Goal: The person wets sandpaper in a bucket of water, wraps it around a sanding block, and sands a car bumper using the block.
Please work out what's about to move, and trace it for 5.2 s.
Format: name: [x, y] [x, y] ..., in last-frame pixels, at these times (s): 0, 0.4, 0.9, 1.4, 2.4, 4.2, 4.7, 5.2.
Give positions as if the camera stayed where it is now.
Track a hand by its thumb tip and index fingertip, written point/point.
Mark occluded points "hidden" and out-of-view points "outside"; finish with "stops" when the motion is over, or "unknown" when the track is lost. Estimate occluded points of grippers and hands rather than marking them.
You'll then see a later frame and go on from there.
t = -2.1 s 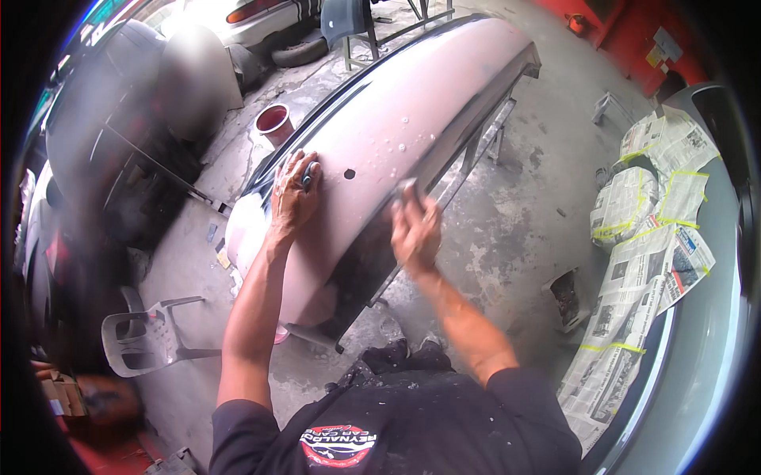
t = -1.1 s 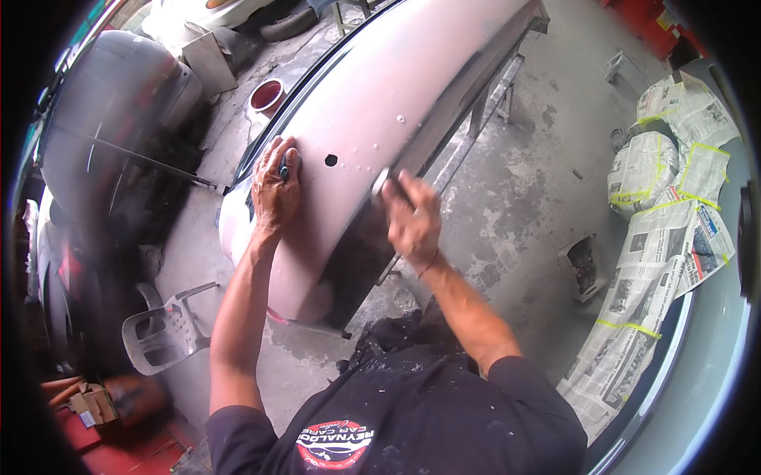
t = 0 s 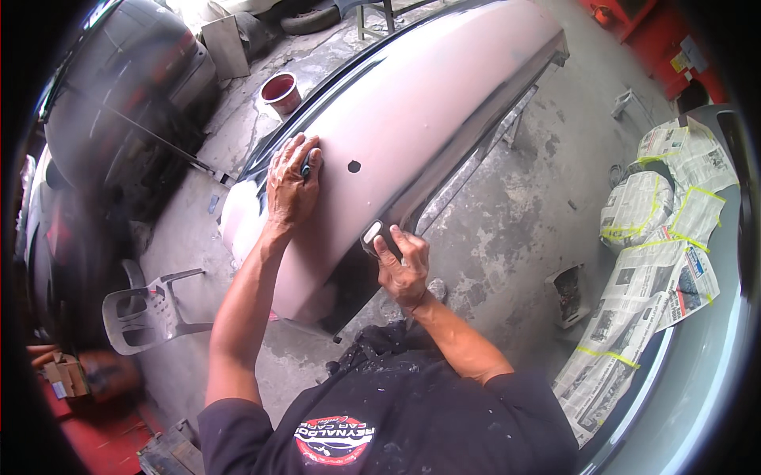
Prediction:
sanding block wrapped in sandpaper: [378, 239] [365, 233] [463, 136] [501, 103] [362, 213] [520, 80] [496, 97] [432, 157]
small blue sponge: [307, 165] [302, 167] [309, 162] [306, 163] [296, 170] [272, 185] [266, 177] [267, 177]
left hand: [316, 150]/[314, 137] [315, 152]/[312, 138] [322, 145]/[320, 132] [318, 148]/[317, 137] [307, 153]/[304, 140] [284, 164]/[282, 154] [274, 153]/[270, 149] [274, 151]/[269, 147]
right hand: [394, 233]/[392, 216] [369, 248]/[359, 230] [456, 160]/[457, 138] [480, 122]/[487, 105] [381, 218]/[374, 201] [508, 96]/[511, 87] [492, 115]/[493, 102] [450, 159]/[445, 138]

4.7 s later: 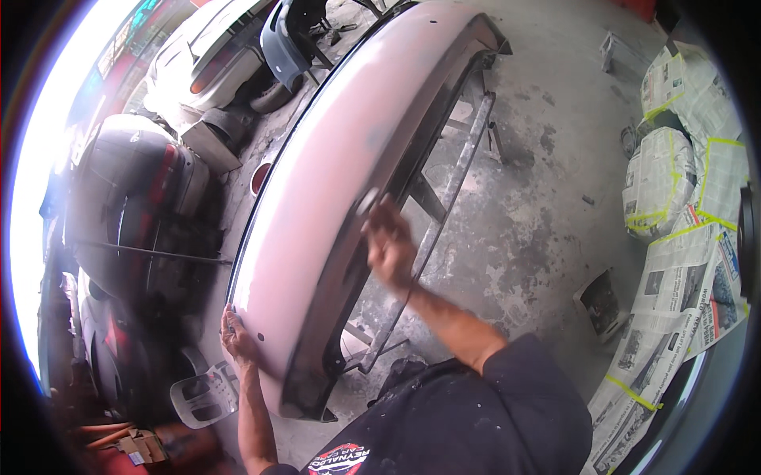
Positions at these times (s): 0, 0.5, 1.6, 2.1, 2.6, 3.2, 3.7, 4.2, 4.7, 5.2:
sanding block wrapped in sandpaper: [372, 205] [314, 313] [310, 307] [363, 187] [370, 182] [425, 96] [441, 58] [452, 45] [460, 41] [453, 64]
small blue sponge: [232, 331] [233, 330] [242, 317] [247, 314] [245, 319] [244, 324] [274, 247] [267, 248] [265, 246] [261, 252]
left hand: [229, 315]/[229, 307] [229, 314]/[229, 305] [240, 305]/[237, 293] [242, 302]/[239, 291] [243, 310]/[240, 295] [239, 314]/[241, 303] [292, 242]/[269, 220] [276, 240]/[263, 224] [271, 239]/[261, 225] [267, 240]/[260, 227]
right hand: [372, 234]/[371, 213] [338, 303]/[322, 290] [326, 314]/[313, 304] [369, 203]/[361, 182] [366, 211]/[354, 192] [412, 130]/[408, 108] [433, 85]/[432, 67] [442, 71]/[437, 58] [446, 63]/[442, 50] [440, 89]/[443, 78]

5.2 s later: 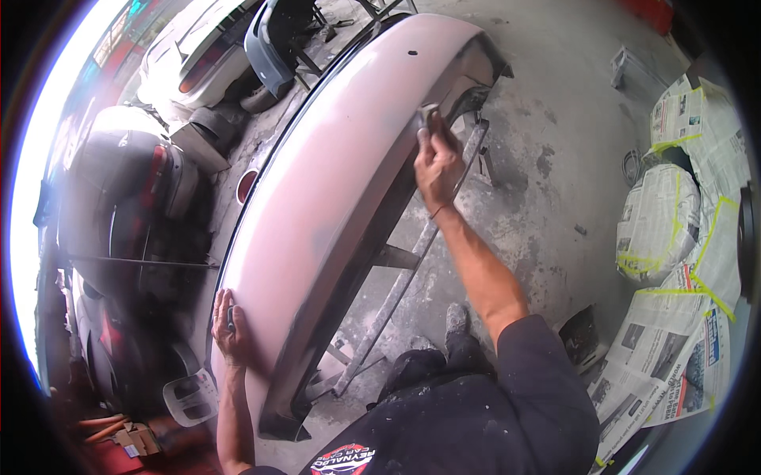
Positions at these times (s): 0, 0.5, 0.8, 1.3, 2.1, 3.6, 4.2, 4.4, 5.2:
sanding block wrapped in sandpaper: [429, 116] [356, 228] [417, 136] [411, 161] [316, 288] [464, 71] [460, 69] [437, 91] [445, 84]
small blue sponge: [231, 318] [228, 316] [236, 308] [238, 304] [230, 264] [339, 112] [334, 116] [336, 113] [381, 56]
left hand: [234, 309]/[228, 291] [234, 304]/[229, 287] [237, 300]/[233, 282] [238, 297]/[234, 279] [236, 251]/[237, 238] [351, 122]/[343, 97] [348, 122]/[342, 96] [347, 123]/[340, 95] [395, 64]/[384, 47]
right hand: [410, 150]/[416, 134] [355, 253]/[358, 237] [401, 162]/[409, 141] [384, 195]/[387, 175] [334, 286]/[312, 276] [433, 135]/[426, 121] [447, 91]/[452, 74] [435, 113]/[431, 96] [445, 85]/[449, 74]

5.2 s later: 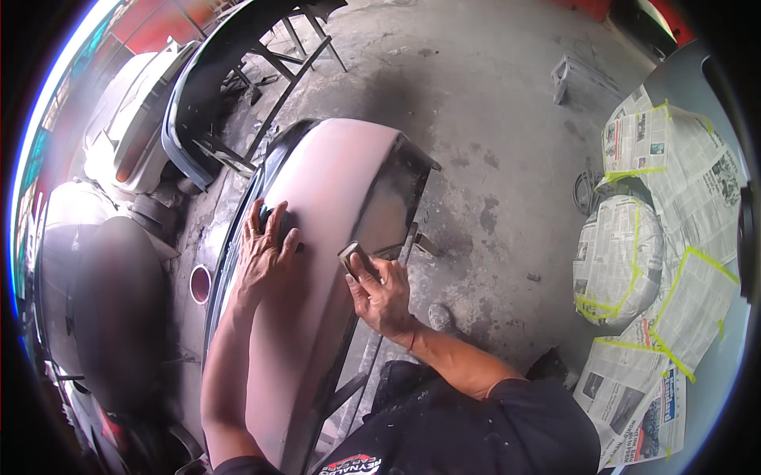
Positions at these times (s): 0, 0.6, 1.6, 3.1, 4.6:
sanding block wrapped in sandpaper: [354, 259] [412, 142] [325, 281] [374, 176] [407, 137]
small blue sponge: [278, 226] [290, 213] [277, 222] [276, 243] [271, 249]
left hand: [295, 236]/[281, 206] [309, 223]/[293, 192] [292, 232]/[287, 204] [288, 251]/[279, 220] [287, 258]/[270, 230]
right hand: [354, 260]/[357, 242] [403, 163]/[406, 149] [354, 274]/[330, 257] [382, 199]/[376, 179] [404, 141]/[401, 139]

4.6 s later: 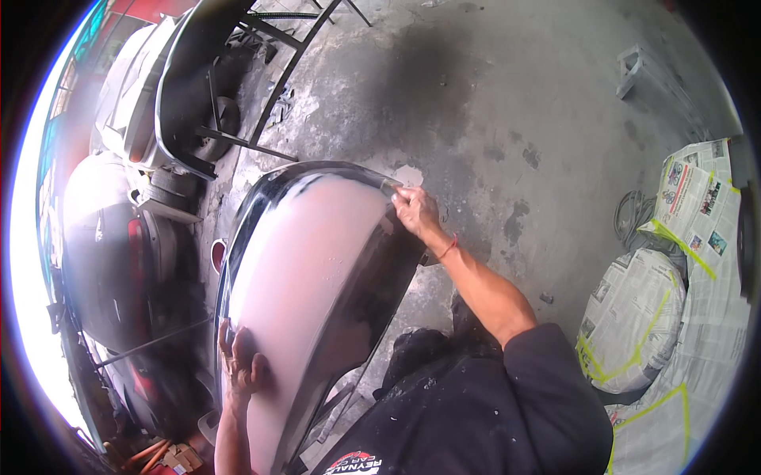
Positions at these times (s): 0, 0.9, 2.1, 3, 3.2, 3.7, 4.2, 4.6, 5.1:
sanding block wrapped in sandpaper: [391, 191] [389, 192] [354, 183] [319, 173] [274, 237] [269, 255] [282, 203] [322, 179] [334, 180]
small blue sponge: [244, 349] [242, 353] [241, 341] [265, 332] [260, 336] [263, 340] [255, 341] [255, 336] [257, 331]
left hand: [258, 355]/[241, 327] [257, 360]/[239, 335] [256, 341]/[246, 325] [286, 334]/[260, 321] [285, 335]/[261, 322] [288, 338]/[261, 326] [280, 340]/[255, 327] [278, 338]/[254, 325] [279, 333]/[255, 319]
right hand: [386, 202]/[385, 192] [389, 203]/[390, 198] [359, 196]/[358, 187] [328, 183]/[319, 182] [300, 228]/[272, 226] [295, 247]/[266, 251] [308, 209]/[280, 203] [334, 193]/[323, 186] [347, 193]/[339, 183]

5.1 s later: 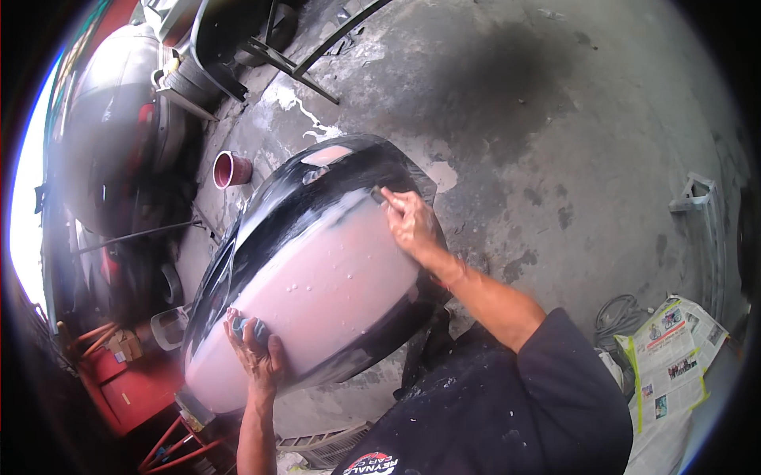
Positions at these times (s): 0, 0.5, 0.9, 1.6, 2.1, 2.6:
sanding block wrapped in sandpaper: [379, 195] [401, 269] [379, 275] [387, 280] [401, 222] [410, 203]
right hand: [387, 215]/[383, 200] [404, 268]/[390, 250] [387, 279]/[368, 260] [393, 283]/[377, 266] [406, 243]/[402, 224] [413, 225]/[414, 208]

